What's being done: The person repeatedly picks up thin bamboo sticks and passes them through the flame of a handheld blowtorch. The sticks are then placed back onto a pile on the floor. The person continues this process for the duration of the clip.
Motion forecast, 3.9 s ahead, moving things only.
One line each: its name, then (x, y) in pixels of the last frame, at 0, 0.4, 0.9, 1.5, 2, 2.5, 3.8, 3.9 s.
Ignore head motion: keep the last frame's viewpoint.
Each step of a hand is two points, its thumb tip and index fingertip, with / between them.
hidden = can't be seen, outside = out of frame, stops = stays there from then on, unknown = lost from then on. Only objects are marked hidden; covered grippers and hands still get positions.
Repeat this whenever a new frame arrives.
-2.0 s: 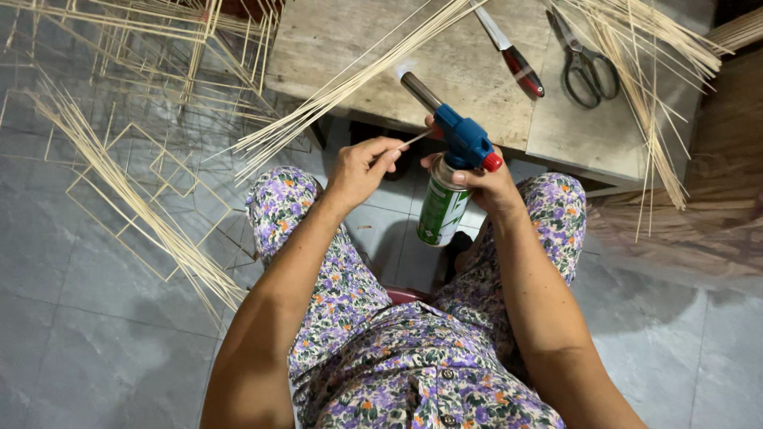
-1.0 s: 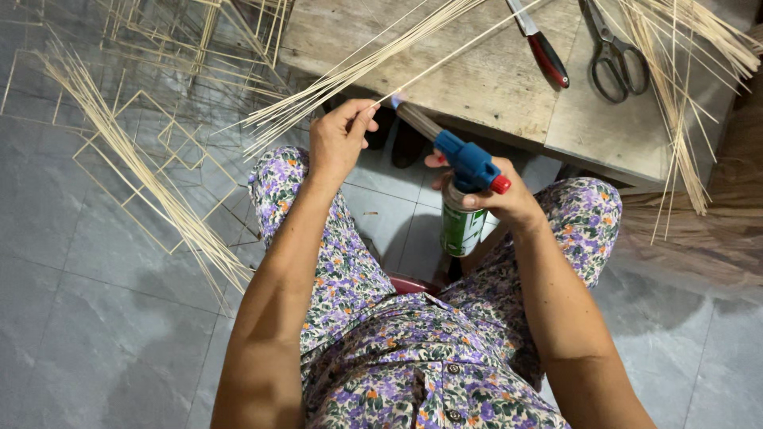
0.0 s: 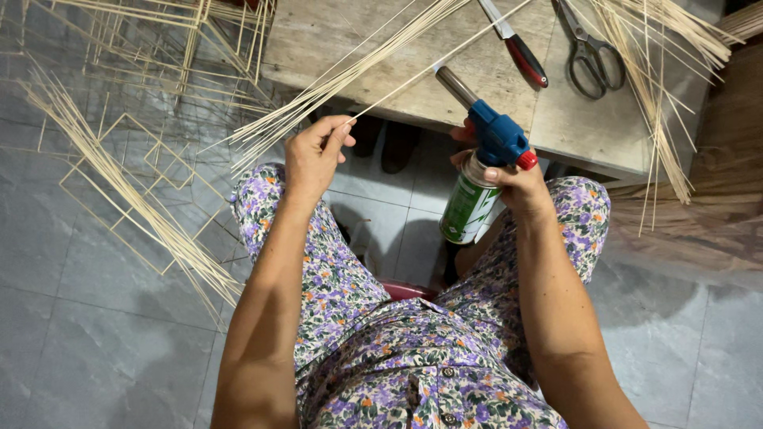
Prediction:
blue blowtorch on green gas canister: (489, 160) (499, 154) (503, 136) (482, 134) (448, 157) (481, 170) (535, 143) (530, 141)
thin bamboo stick: (463, 45) (464, 50) (511, 87) (507, 81) (503, 71) (420, 57) (481, 76) (481, 87)
left hand: (348, 125)/(351, 117) (343, 132)/(346, 124) (358, 151)/(365, 146) (359, 133)/(338, 91) (403, 139)/(404, 130) (364, 122)/(369, 107) (370, 147)/(376, 136) (372, 149)/(379, 140)
right hand: (490, 176)/(474, 119) (498, 169)/(488, 115) (507, 152)/(494, 90) (479, 151)/(473, 90) (440, 175)/(431, 120) (480, 191)/(461, 131) (532, 162)/(526, 95) (529, 161)/(522, 95)

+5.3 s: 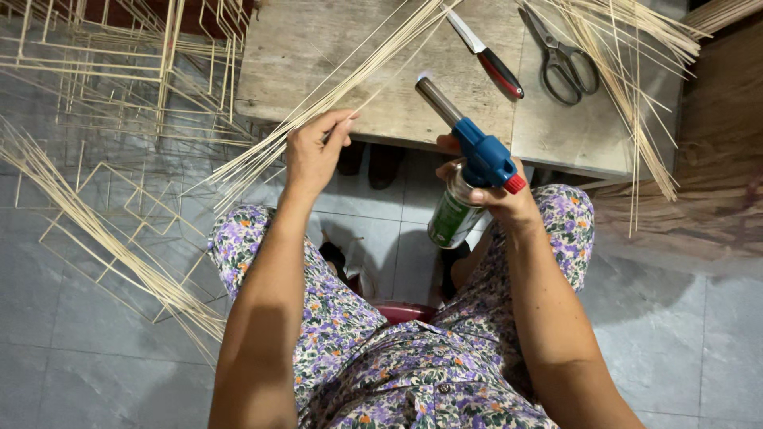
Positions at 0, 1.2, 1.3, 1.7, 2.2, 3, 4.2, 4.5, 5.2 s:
blue blowtorch on green gas canister: (475, 175) (507, 160) (511, 159) (523, 156) (533, 152) (575, 148) (644, 145) (623, 145) (567, 146)
thin bamboo stick: (411, 57) (437, 66) (438, 66) (442, 69) (451, 71) (463, 81) (485, 99) (469, 96) (279, 181)
left hand: (349, 122)/(353, 110) (344, 132)/(347, 121) (344, 134)/(346, 121) (343, 135)/(347, 123) (343, 137)/(348, 125) (339, 147)/(345, 136) (340, 155)/(347, 142) (337, 153)/(342, 141) (161, 102)/(158, 84)
right hand: (472, 198)/(459, 135) (502, 181)/(497, 116) (506, 180)/(502, 114) (518, 178)/(516, 110) (528, 173)/(526, 106) (571, 166)/(575, 101) (642, 157)/(658, 101) (620, 161)/(632, 101) (570, 161)/(565, 106)

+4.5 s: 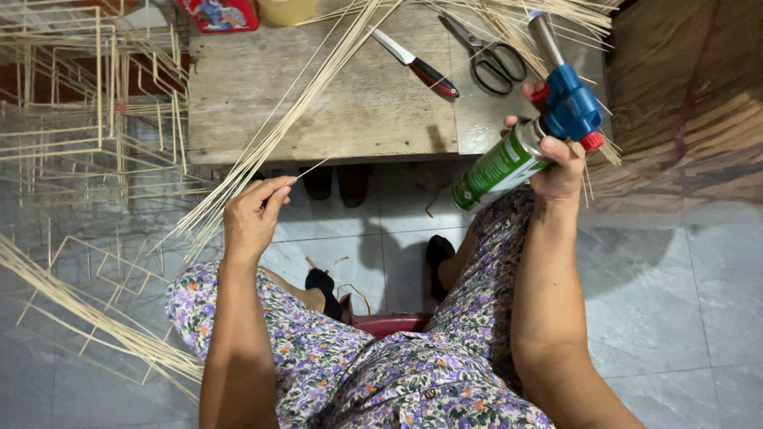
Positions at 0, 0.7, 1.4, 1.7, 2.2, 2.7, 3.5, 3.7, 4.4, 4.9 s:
blue blowtorch on green gas canister: (546, 127) (498, 138) (472, 134) (468, 134) (455, 143) (447, 151) (446, 151) (448, 150) (445, 154) (408, 175)
thin bamboo stick: (399, 110) (242, 226) (121, 315) hidden hidden hidden hidden hidden hidden hidden
thin bamboo stick: hidden hidden hidden hidden hidden hidden (280, 89) (280, 89) (305, 83) (379, 87)
left hand: (287, 189)/(290, 177) (101, 180)/(95, 164) (142, 318)/(127, 312) (136, 302)/(111, 298) (219, 155)/(218, 159) (241, 164)/(238, 152) (238, 141)/(229, 143) (232, 140)/(228, 140) (253, 155)/(256, 145) (338, 172)/(341, 165)
right hand: (545, 143)/(545, 85) (502, 152)/(488, 102) (475, 147)/(464, 100) (475, 151)/(459, 99) (458, 162)/(438, 105) (448, 171)/(429, 115) (445, 169)/(428, 114) (446, 168)/(430, 112) (445, 172)/(424, 116) (413, 192)/(383, 140)

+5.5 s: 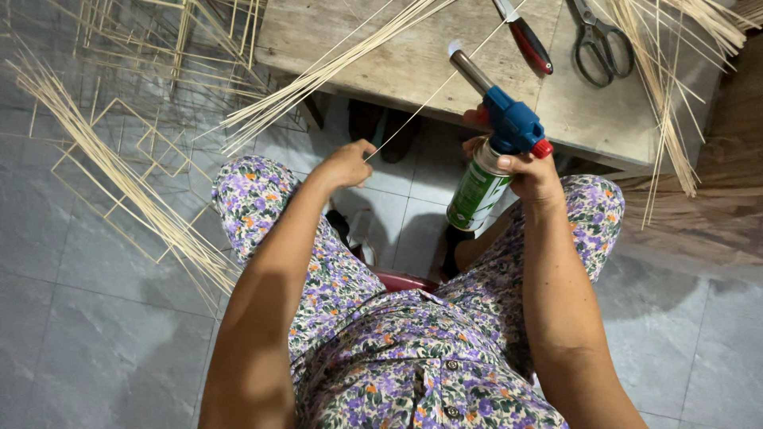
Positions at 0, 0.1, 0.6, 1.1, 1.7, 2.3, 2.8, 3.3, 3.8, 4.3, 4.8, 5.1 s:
blue blowtorch on green gas canister: (501, 147) (503, 146) (472, 163) (443, 180) (463, 158) (481, 146) (483, 143) (461, 147) (452, 157) (492, 161) (483, 158) (490, 144)
thin bamboo stick: (451, 79) (446, 82) (446, 66) (442, 62) (425, 64) (431, 73) (448, 85) (507, 81) (501, 86) (459, 52) stops
left hand: (368, 168)/(374, 150) (358, 165)/(366, 155) (351, 141)/(355, 141) (354, 131)/(355, 134) (342, 136)/(344, 137) (337, 147)/(342, 146) (352, 170)/(359, 169) (365, 191)/(373, 183) (413, 163)/(421, 153) (365, 136)/(371, 127) (360, 136)/(366, 128) (358, 138)/(364, 131)
right hand: (502, 165)/(487, 106) (505, 165)/(491, 106) (470, 182)/(450, 132) (440, 199)/(416, 159) (459, 175)/(442, 130) (479, 160)/(467, 115) (485, 159)/(468, 107) (459, 161)/(447, 111) (447, 173)/(434, 126) (491, 179)/(474, 123) (480, 176)/(464, 127) (488, 158)/(476, 110)

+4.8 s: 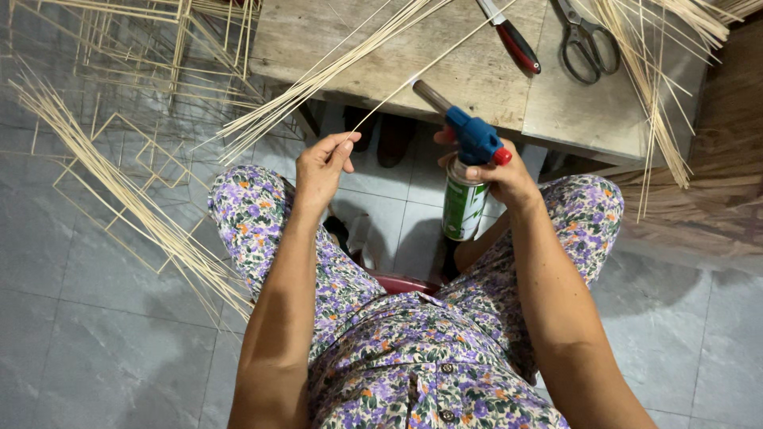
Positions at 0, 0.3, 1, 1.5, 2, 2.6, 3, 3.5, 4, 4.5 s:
blue blowtorch on green gas canister: (472, 158) (478, 145) (504, 126) (488, 126) (455, 160) (483, 168) (497, 154) (539, 138) (579, 128) (580, 127)
thin bamboo stick: (441, 57) (442, 55) (457, 58) (513, 73) (497, 56) (416, 44) (439, 51) (471, 57) (484, 68) (490, 71)
left hand: (350, 142)/(356, 134) (348, 144)/(354, 137) (354, 151)/(361, 142) (368, 163)/(367, 145) (421, 147)/(427, 130) (373, 125)/(377, 112) (375, 133)/(380, 120) (377, 143)/(383, 131) (380, 151)/(386, 139) (382, 151)/(389, 141)
right hand: (469, 176)/(452, 128) (476, 159)/(463, 111) (507, 140)/(497, 89) (482, 143)/(483, 85) (444, 179)/(432, 126) (482, 191)/(461, 132) (494, 175)/(482, 115) (533, 158)/(532, 92) (575, 146)/(579, 79) (575, 142)/(582, 82)

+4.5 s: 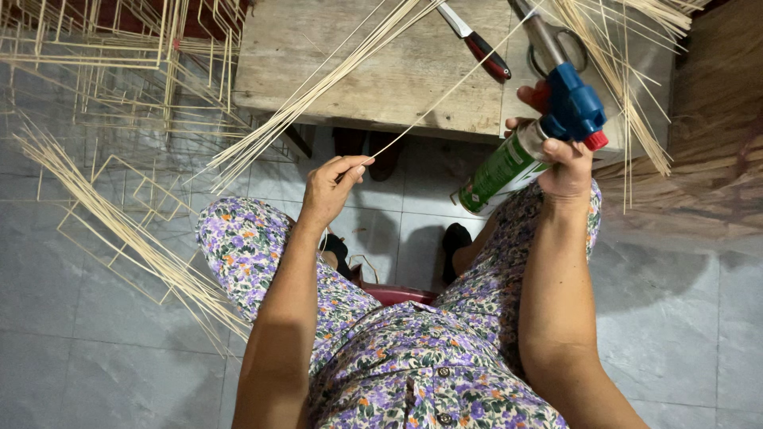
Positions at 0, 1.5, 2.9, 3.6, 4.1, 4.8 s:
blue blowtorch on green gas canister: (548, 129) (530, 145) (475, 193) (477, 200) (488, 197) (486, 187)
thin bamboo stick: (459, 82) (148, 253) hidden hidden hidden hidden
thin bamboo stick: hidden hidden (351, 32) (377, 32) outside hidden
left hand: (363, 168)/(369, 157) outside (307, 105)/(304, 99) (318, 89)/(313, 88) (297, 61)/(296, 51) (408, 124)/(416, 109)
right hand: (544, 144)/(546, 85) (537, 166)/(519, 112) (464, 214)/(469, 160) (467, 222)/(464, 173) (472, 215)/(472, 163) (480, 220)/(473, 136)

